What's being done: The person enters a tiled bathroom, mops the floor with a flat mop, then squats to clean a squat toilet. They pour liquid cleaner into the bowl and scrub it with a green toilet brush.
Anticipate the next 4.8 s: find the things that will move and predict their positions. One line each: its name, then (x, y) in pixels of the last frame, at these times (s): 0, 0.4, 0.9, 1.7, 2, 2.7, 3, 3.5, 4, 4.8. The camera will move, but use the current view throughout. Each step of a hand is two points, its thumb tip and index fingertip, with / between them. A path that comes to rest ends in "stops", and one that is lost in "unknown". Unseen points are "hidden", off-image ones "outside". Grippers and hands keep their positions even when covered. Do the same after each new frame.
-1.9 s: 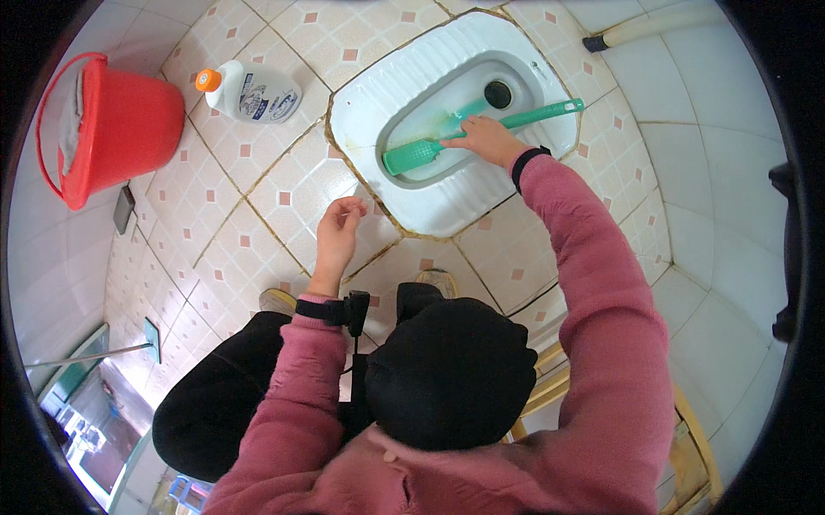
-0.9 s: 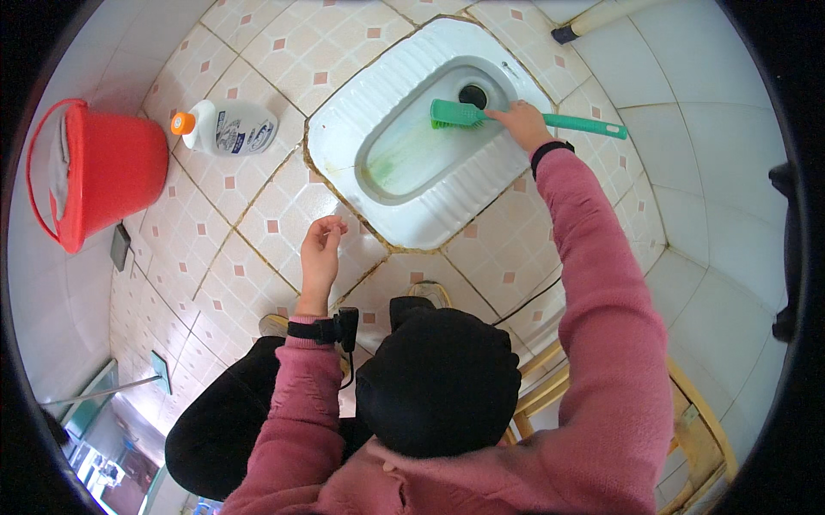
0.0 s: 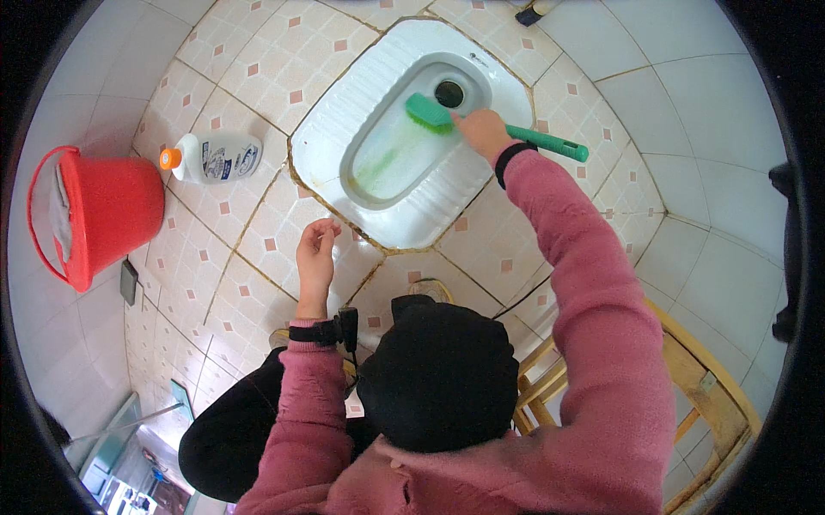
green toilet brush: (495, 129) (457, 171) (476, 149) (447, 154) (464, 113) (471, 93) (447, 117) (443, 131) (448, 128) (442, 138)
right hand: (465, 125)/(460, 117) (433, 178)/(415, 173) (448, 151)/(435, 147) (430, 163)/(407, 165) (449, 132)/(437, 132) (465, 110)/(458, 110) (442, 136)/(436, 136) (433, 148)/(426, 147) (435, 145)/(431, 143) (412, 157)/(411, 148)

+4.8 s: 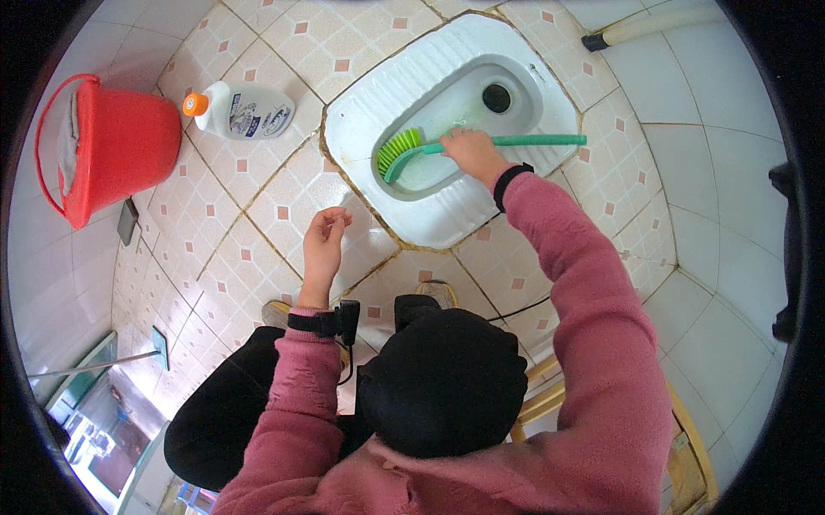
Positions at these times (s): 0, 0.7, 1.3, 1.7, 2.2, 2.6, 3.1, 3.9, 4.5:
green toilet brush: (482, 142) (488, 136) (504, 126) (484, 126) (500, 126) (461, 111) (487, 114) (494, 165) (453, 156)
right hand: (448, 153)/(449, 144) (455, 139)/(462, 132) (472, 124)/(478, 118) (451, 135)/(455, 128) (467, 126)/(471, 119) (432, 136)/(431, 132) (464, 122)/(463, 117) (474, 168)/(460, 152) (408, 160)/(393, 154)

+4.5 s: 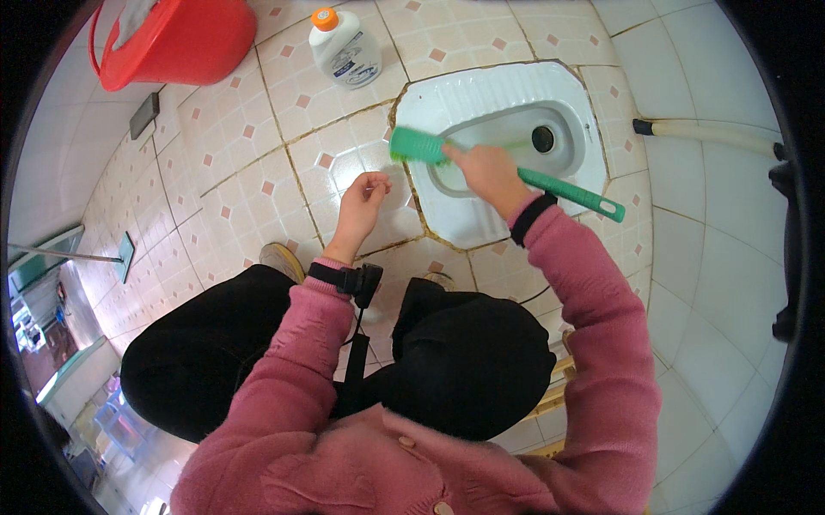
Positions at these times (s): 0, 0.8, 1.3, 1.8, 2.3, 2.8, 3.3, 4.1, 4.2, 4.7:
green toilet brush: (505, 171) (511, 168) (510, 144) (510, 136) (519, 132) (515, 132) (515, 139) (524, 175) (526, 183) (521, 158)
right hand: (467, 159)/(454, 149) (473, 156)/(453, 146) (464, 136)/(452, 128) (461, 133)/(452, 128) (477, 125)/(463, 118) (471, 129)/(454, 122) (474, 130)/(461, 123) (488, 173)/(467, 167) (493, 185)/(472, 182) (483, 151)/(465, 141)

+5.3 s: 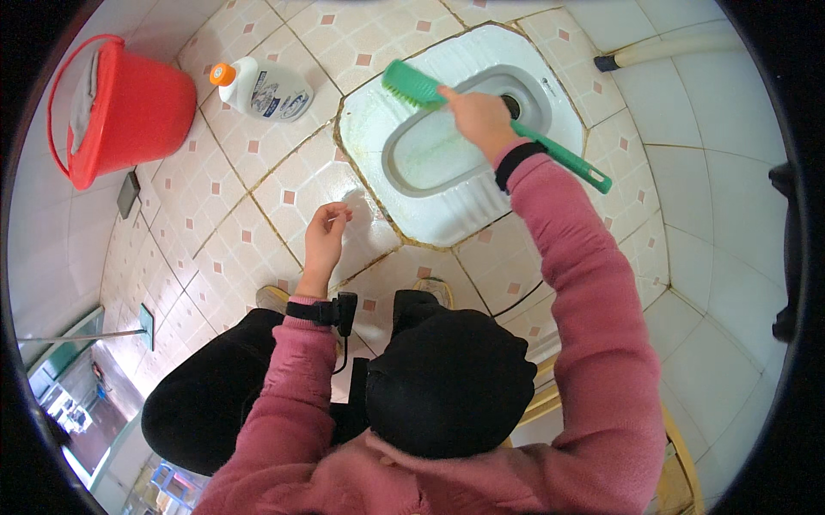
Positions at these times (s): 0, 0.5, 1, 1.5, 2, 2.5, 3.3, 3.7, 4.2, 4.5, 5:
green toilet brush: (498, 118) (531, 123) (509, 161) (539, 143) (517, 152) (543, 145) (490, 169) (527, 144) (533, 149) (505, 164) (489, 158)
right hand: (460, 104)/(445, 93) (506, 103)/(505, 95) (485, 151)/(485, 148) (518, 122)/(519, 123) (489, 136)/(490, 134) (525, 118)/(525, 119) (452, 162)/(453, 157) (495, 130)/(503, 126) (503, 128)/(510, 124) (474, 148)/(481, 139) (443, 163)/(447, 153)

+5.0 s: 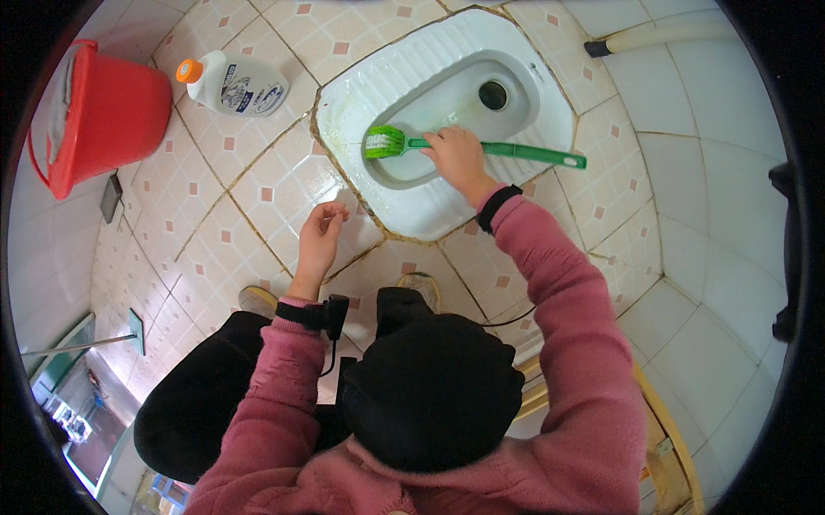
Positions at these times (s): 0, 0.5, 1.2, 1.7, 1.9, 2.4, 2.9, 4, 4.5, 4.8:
green toilet brush: (474, 147) (504, 82) (452, 73) (465, 115) (475, 135) (519, 147) (537, 133) (555, 126) (525, 140) (539, 134)
right hand: (426, 152)/(430, 142) (485, 113)/(480, 113) (447, 118)/(450, 121) (426, 145)/(423, 138) (429, 143)/(430, 137) (482, 124)/(490, 127) (493, 127)/(499, 120) (516, 118)/(512, 114) (495, 138)/(477, 128) (505, 118)/(503, 111)

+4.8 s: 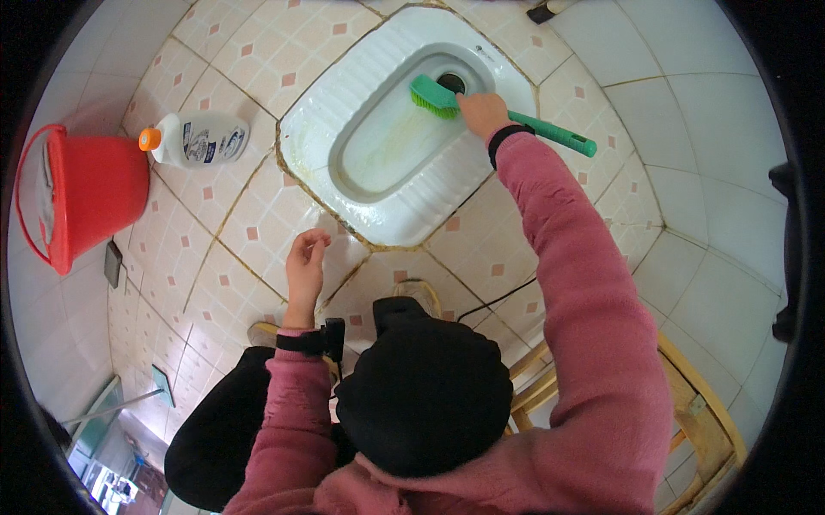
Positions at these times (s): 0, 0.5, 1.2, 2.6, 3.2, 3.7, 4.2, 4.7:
green toilet brush: (503, 115) (496, 127) (484, 124) (465, 78) (449, 93) (419, 106) (457, 92) (401, 103)
right hand: (464, 107)/(462, 100) (459, 126)/(453, 120) (448, 129)/(439, 121) (438, 93)/(427, 83) (423, 109)/(415, 99) (401, 137)/(391, 134) (428, 106)/(417, 98) (387, 126)/(371, 129)

